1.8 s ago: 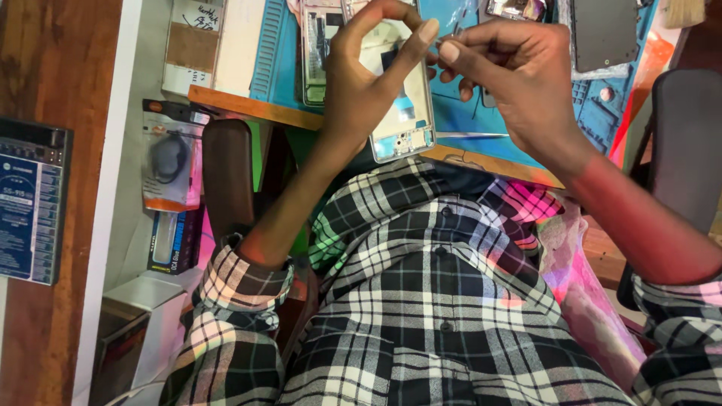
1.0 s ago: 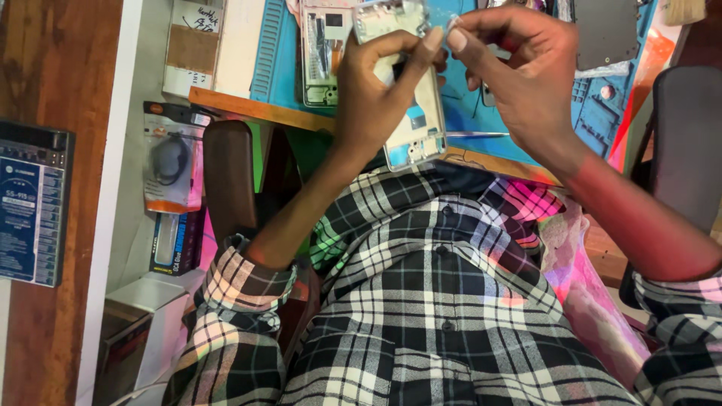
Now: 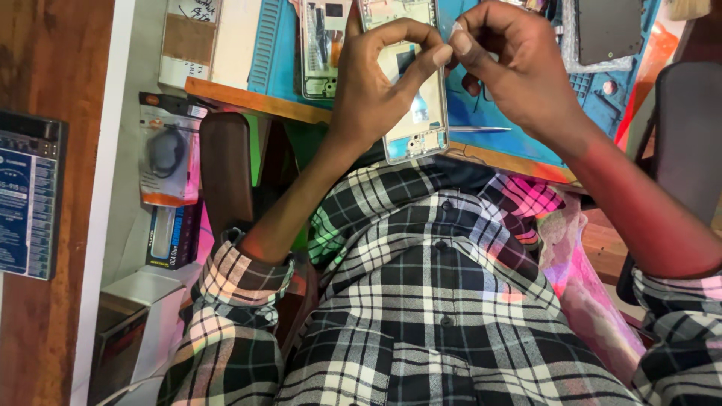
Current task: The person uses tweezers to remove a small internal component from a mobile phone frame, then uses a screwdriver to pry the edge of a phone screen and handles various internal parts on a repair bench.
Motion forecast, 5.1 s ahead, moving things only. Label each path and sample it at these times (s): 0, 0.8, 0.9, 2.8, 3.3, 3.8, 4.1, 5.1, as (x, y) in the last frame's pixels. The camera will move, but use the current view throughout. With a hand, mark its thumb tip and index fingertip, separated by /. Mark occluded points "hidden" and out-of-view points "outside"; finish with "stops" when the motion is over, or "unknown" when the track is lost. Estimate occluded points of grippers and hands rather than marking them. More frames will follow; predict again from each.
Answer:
silver phone frame with black screen: (408, 77) (415, 73) (413, 74) (371, 65) (372, 59) (372, 64) (406, 57) (406, 66)
small clear plastic bag: (448, 29) (456, 29) (449, 24) hidden (411, 25) (411, 25) hidden hidden
left hand: (449, 54)/(437, 55) (439, 38)/(437, 38) (433, 36)/(430, 35) (361, 16)/(355, 0) (330, 13)/outside (301, 8)/outside (351, 41)/(366, 19) (362, 50)/(378, 42)
right hand: (452, 37)/(456, 51) (470, 15)/(458, 12) (473, 17)/(465, 28) unknown

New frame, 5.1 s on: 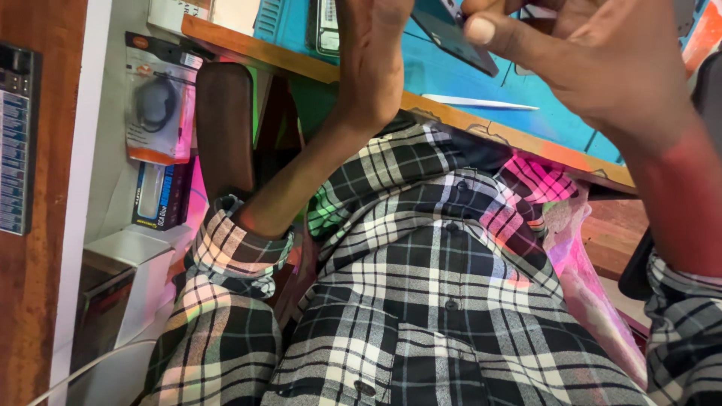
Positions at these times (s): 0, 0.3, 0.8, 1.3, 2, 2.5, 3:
silver phone frame with black screen: (447, 25) (445, 29) (440, 34) (437, 33) (443, 41) (442, 40) (451, 40)
left hand: (397, 1)/outside outside/(412, 1) outside/(407, 25) (408, 1)/(405, 26) (388, 22)/outside (396, 11)/(407, 5) outside/(435, 4)
right hand: (479, 29)/(495, 24) (476, 19)/(510, 37) (466, 20)/(481, 30) (462, 19)/(487, 38) (468, 19)/(477, 23) (472, 16)/(479, 24) (511, 18)/(530, 5)

